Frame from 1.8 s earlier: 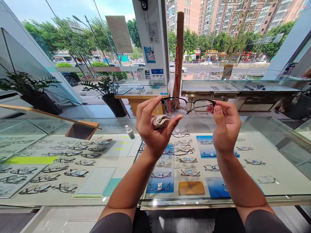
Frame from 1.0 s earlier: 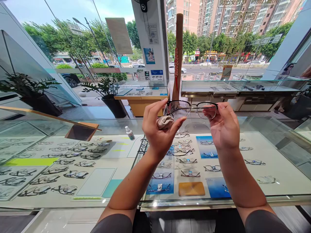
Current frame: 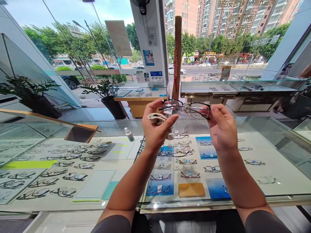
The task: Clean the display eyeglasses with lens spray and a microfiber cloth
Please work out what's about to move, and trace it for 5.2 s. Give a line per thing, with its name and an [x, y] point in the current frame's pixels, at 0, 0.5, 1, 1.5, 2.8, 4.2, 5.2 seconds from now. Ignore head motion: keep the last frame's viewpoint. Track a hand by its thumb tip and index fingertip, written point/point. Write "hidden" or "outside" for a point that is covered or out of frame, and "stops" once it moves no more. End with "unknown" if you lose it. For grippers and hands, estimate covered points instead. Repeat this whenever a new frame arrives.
black browline eyeglasses: [187, 109] [188, 109] [191, 118] [179, 114] [173, 138] [167, 138] [167, 138]
beige microfiber cloth: [158, 120] [171, 133] [175, 142] [147, 115] [144, 134] [148, 134] [164, 122]
left hand: [178, 117]/[163, 101] [177, 110]/[178, 108] [183, 114]/[184, 119] [163, 114]/[157, 115] [148, 138]/[141, 141] [152, 139]/[145, 142] [175, 122]/[170, 130]
right hand: [212, 107]/[209, 109] [202, 120]/[199, 112] [191, 127]/[188, 123] [188, 122]/[186, 122] [181, 143]/[179, 144] [175, 129]/[176, 131] [176, 123]/[179, 123]

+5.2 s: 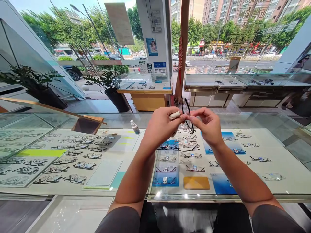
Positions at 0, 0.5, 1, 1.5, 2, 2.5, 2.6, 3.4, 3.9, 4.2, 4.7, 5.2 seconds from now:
black-framed eyeglasses: [187, 116] [182, 123] [181, 132] [181, 131] [181, 132] hidden hidden hidden hidden hidden hidden hidden
black browline eyeglasses with tag: hidden hidden hidden hidden [181, 127] [183, 122] [185, 118] [191, 115] [196, 114] stops
beige microfiber cloth: [174, 115] [163, 122] [161, 129] [161, 130] [161, 130] [159, 127] [157, 123] [174, 113] [177, 113] [178, 113] [177, 113] [168, 105]
left hand: [187, 116]/[181, 124] [170, 125]/[163, 133] [169, 132]/[161, 141] [168, 132]/[158, 141] [168, 132]/[158, 141] [166, 130]/[157, 138] [165, 125]/[157, 134] [190, 114]/[189, 112] [196, 114]/[189, 114] [196, 114]/[190, 114] [194, 114]/[190, 115] [174, 104]/[177, 103]
right hand: [188, 117]/[191, 118] [189, 125]/[187, 126] [188, 133]/[186, 136] [186, 133]/[186, 135] [186, 130]/[185, 132] [189, 122]/[186, 123] [190, 118]/[188, 119] [196, 121]/[190, 119] [199, 117]/[199, 118] [197, 116]/[196, 117] [198, 117]/[196, 120] [198, 118]/[198, 122]

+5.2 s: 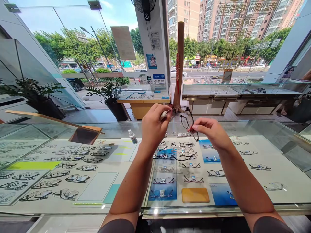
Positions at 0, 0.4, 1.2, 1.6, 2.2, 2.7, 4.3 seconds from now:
black browline eyeglasses with tag: [188, 123] [193, 118] [215, 108] [216, 106] [219, 106] [210, 110] [201, 117]
beige microfiber cloth: [164, 115] [161, 116] [171, 121] [112, 114] [143, 122] [176, 132] hidden
small lens spray bottle: [133, 137] [133, 137] [133, 137] [133, 137] [130, 132] [170, 109] [183, 127]
left hand: [170, 114]/[172, 113] [169, 113]/[169, 109] [182, 120]/[180, 115] [117, 108]/[119, 109] [137, 133]/[135, 134] [175, 111]/[172, 115] [193, 126]/[184, 131]
right hand: [191, 126]/[192, 130] [197, 121]/[199, 126] [218, 108]/[215, 111] [219, 109]/[217, 110] [221, 107]/[218, 110] [210, 110]/[209, 113] [199, 116]/[199, 120]

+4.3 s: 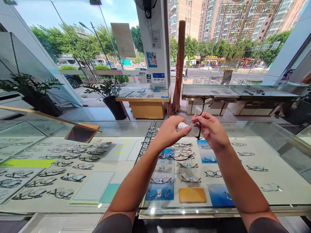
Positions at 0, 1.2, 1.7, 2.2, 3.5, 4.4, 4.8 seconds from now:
beige microfiber cloth: hidden hidden hidden hidden [186, 134] [194, 132] [189, 129]
small lens spray bottle: [182, 127] [139, 122] [140, 125] [141, 129] stops
left hand: [192, 126]/[183, 131] [144, 124]/[139, 126] unknown

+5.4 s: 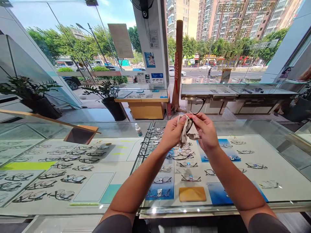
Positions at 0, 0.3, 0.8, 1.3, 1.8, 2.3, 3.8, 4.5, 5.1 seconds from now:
black browline eyeglasses with tag: [194, 115] [194, 113] [190, 118] [185, 124] [188, 125] [189, 128] [195, 121] [194, 129] [182, 108]
beige microfiber cloth: [188, 130] [185, 126] [173, 122] [176, 125] [177, 130] [180, 132] [161, 121] [167, 128] [148, 121]
left hand: [187, 116]/[191, 121] [191, 120]/[190, 118] [168, 105]/[172, 118] [183, 122]/[181, 117] [183, 119]/[181, 123] [182, 116]/[181, 124] [179, 120]/[169, 123] [187, 135]/[183, 111] [174, 117]/[154, 100]
right hand: [192, 117]/[192, 118] [192, 116]/[191, 119] [190, 119]/[191, 122] [184, 124]/[187, 129] [186, 126]/[191, 132] [188, 126]/[191, 132] [195, 118]/[195, 125] [199, 122]/[195, 132] [199, 121]/[209, 101]

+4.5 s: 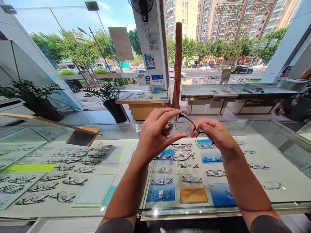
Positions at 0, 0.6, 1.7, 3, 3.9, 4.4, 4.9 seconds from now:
black browline eyeglasses with tag: [194, 130] [182, 109] [180, 106] [182, 106] [185, 107] [182, 108] [183, 104]
beige microfiber cloth: [167, 129] [148, 123] [152, 117] [156, 119] [159, 118] [159, 118] [159, 115]
left hand: [187, 136]/[182, 112] [174, 118]/[154, 102] [172, 115]/[160, 100] [176, 115]/[160, 102] [177, 116]/[166, 104] [177, 115]/[165, 104] [176, 111]/[164, 99]
right hand: [199, 122]/[195, 133] [199, 121]/[208, 101] [196, 118]/[202, 100] [198, 116]/[201, 100] [199, 116]/[203, 98] [198, 115]/[200, 102] [197, 115]/[204, 95]

